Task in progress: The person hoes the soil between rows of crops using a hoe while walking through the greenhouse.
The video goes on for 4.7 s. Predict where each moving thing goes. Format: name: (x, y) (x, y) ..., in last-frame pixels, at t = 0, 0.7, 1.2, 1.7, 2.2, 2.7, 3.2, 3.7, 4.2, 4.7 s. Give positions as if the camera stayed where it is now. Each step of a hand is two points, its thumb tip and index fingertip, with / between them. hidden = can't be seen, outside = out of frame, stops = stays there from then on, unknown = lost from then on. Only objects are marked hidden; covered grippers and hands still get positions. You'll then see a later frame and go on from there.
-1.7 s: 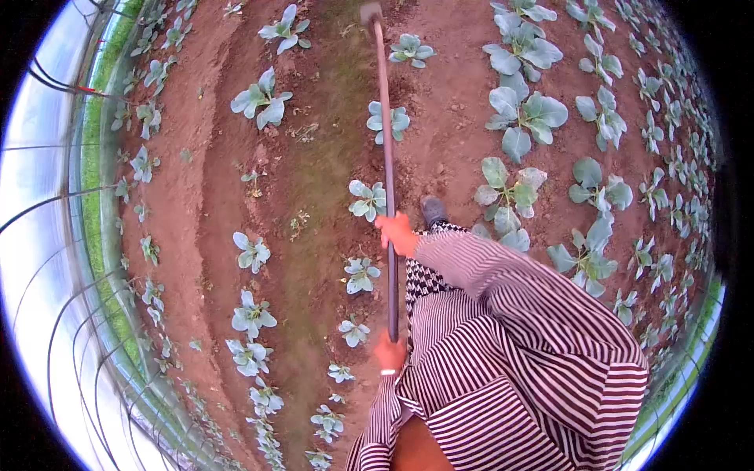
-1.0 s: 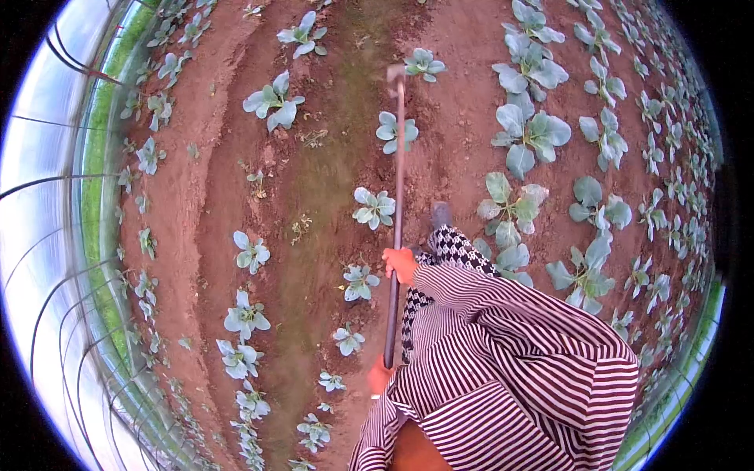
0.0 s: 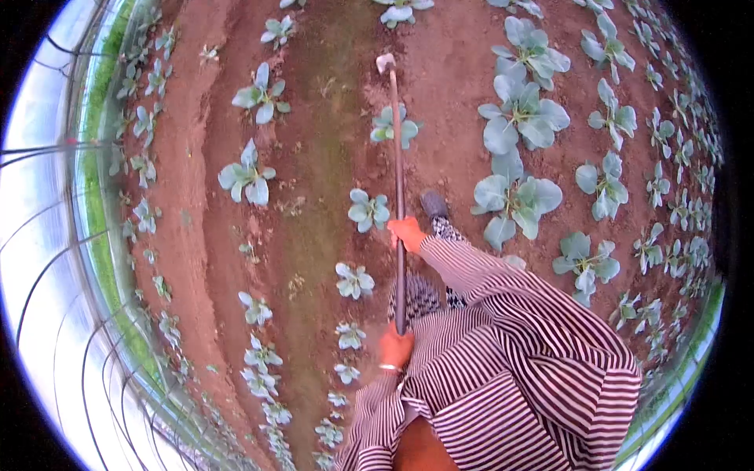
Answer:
long-handled hoe: (399, 185) (398, 197) (390, 193) (396, 210) (373, 44) (413, 92) (422, 86) outside outside outside
left hand: (411, 327)/(403, 322) (418, 339)/(412, 334) (404, 347)/(397, 344) (398, 359)/(388, 352) (438, 211)/(433, 215) (468, 252)/(455, 254) (478, 225)/(468, 224) (446, 148)/(435, 151) (494, 53)/(488, 60) (488, 74)/(473, 81)
right hand: (390, 218)/(395, 223) (392, 233)/(397, 241) (381, 240)/(386, 244) (382, 251)/(386, 256) (375, 82)/(383, 91) (410, 127)/(416, 130) (423, 129)/(429, 133) (373, 27)/(380, 30) (430, 20)/(438, 26) outside

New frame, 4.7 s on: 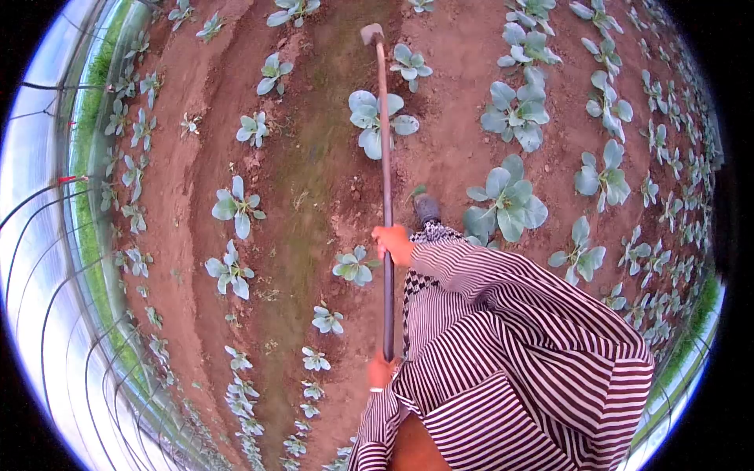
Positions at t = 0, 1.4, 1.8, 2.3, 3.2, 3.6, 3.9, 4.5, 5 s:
long-handled hoe: (388, 188) (433, 76) (426, 98) (432, 97) outside (441, 0) outside outside outside
left hand: (397, 358)/(386, 355) (461, 208)/(452, 211) (445, 269)/(431, 267) (456, 237)/(443, 235) (492, 38)/(489, 41) (491, 70)/(475, 73) (486, 56)/(474, 60) (483, 80)/(468, 80) outside
right hand: (375, 233)/(380, 237) (424, 108)/(427, 115) (413, 135)/(416, 139) (422, 136)/(424, 140) outside/(441, 4) (433, 24)/(439, 25) outside (430, 19)/(436, 22) outside

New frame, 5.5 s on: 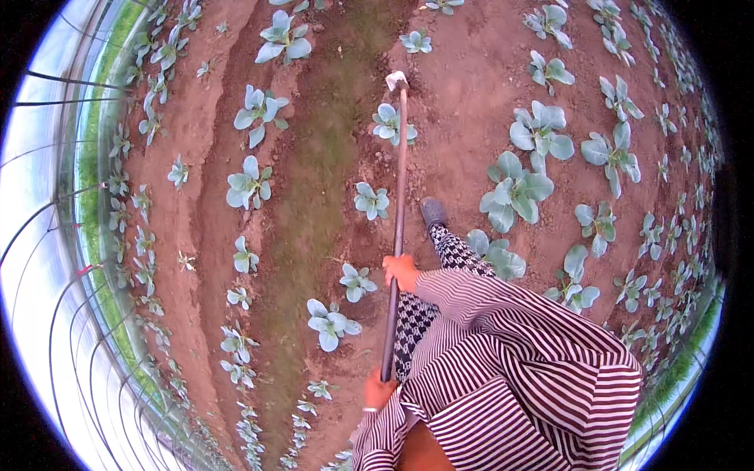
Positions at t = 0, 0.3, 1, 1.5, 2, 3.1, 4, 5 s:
long-handled hoe: (399, 223) (393, 193) (394, 190) (425, 15) (432, 69) outside outside outside
left hand: (395, 378)/(388, 371) (400, 360)/(391, 357) (388, 359)/(378, 353) (462, 162)/(456, 162) (462, 231)/(447, 230) (473, 79)/(464, 82) (504, 39)/(490, 42) outside
right hand: (384, 258)/(388, 263) (380, 234)/(385, 237) (376, 237)/(378, 242) (419, 52)/(424, 59) (421, 102)/(427, 107) outside outside outside

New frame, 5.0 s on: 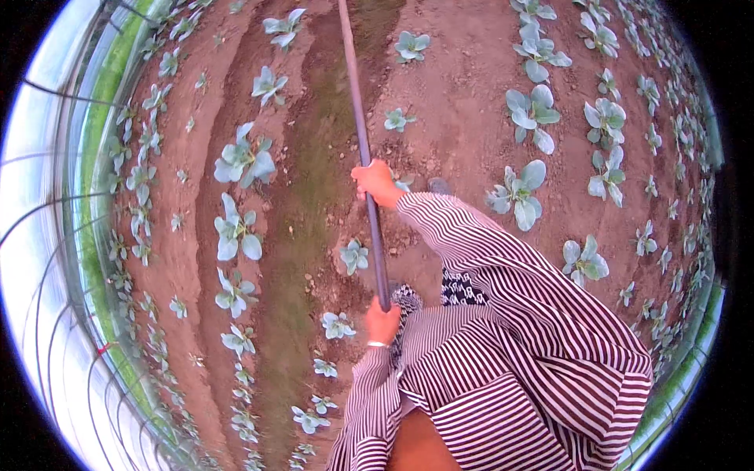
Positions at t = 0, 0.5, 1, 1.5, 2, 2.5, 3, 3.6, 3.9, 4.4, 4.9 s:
long-handled hoe: (360, 131) (416, 190) (410, 146) (392, 138) (429, 27) (435, 44) (437, 54) outside outside outside outside
left hand: (393, 309)/(388, 308) (419, 352)/(406, 347) (428, 298)/(420, 297) (411, 314)/(402, 314) (473, 122)/(464, 126) (473, 166)/(458, 170) (474, 141)/(460, 146) (466, 14)/(460, 17) outside outside (494, 11)/(485, 16)
right hand: (357, 176)/(361, 184) (401, 225)/(405, 229) (401, 183)/(406, 191) (382, 183)/(387, 185) (423, 59)/(428, 64) (427, 68)/(432, 71) (428, 90)/(432, 94) outside outside outside outside

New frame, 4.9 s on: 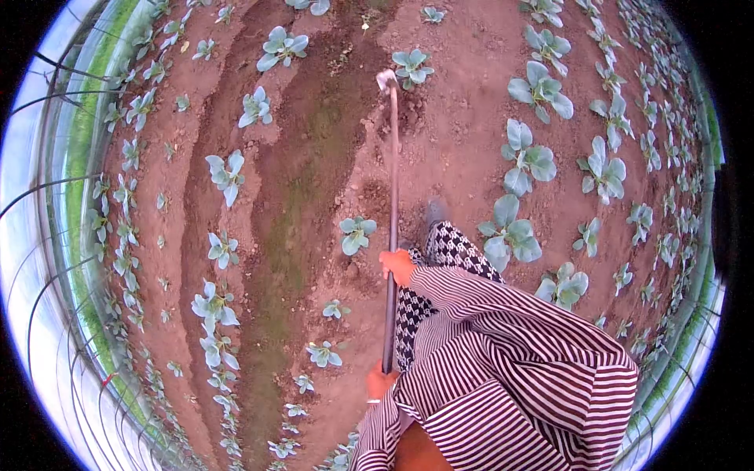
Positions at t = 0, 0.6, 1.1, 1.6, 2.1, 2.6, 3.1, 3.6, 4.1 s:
long-handled hoe: (395, 218) (424, 31) (444, 95) (446, 82) (433, 34) outside outside (471, 10) outside
left hand: (396, 371)/(388, 366) (457, 177)/(449, 179) (472, 246)/(457, 248) (473, 195)/(459, 194) (442, 185)/(430, 183) (499, 41)/(492, 43) (512, 67)/(500, 70) (520, 56)/(506, 58) (506, 39)/(497, 43)
right hand: (381, 254)/(385, 258) (420, 62)/(422, 69) (433, 127)/(438, 131) (432, 117)/(436, 121) (422, 61)/(427, 65) outside (463, 1)/(466, 4) (465, 38)/(467, 40) outside

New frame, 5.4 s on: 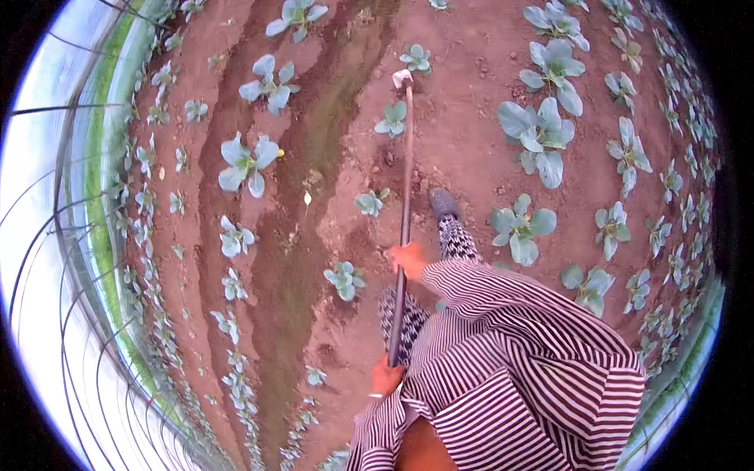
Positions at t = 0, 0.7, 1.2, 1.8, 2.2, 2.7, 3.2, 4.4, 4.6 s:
long-handled hoe: (406, 214) (406, 182) (397, 146) (461, 88) (451, 39) (457, 102) outside outside (476, 7)
left hand: (402, 365)/(396, 359) (414, 335)/(407, 329) (403, 326)/(394, 321) (501, 235)/(485, 233) (494, 197)/(483, 197) (490, 252)/(476, 246) (476, 95)/(469, 96) (527, 62)/(516, 63) (533, 82)/(517, 83)
right hand: (393, 247)/(395, 255) (397, 220)/(400, 224) (384, 199)/(389, 203) (456, 120)/(458, 127) (448, 70)/(456, 74) (448, 141)/(453, 144) outside (471, 19)/(476, 24) (472, 36)/(474, 40)

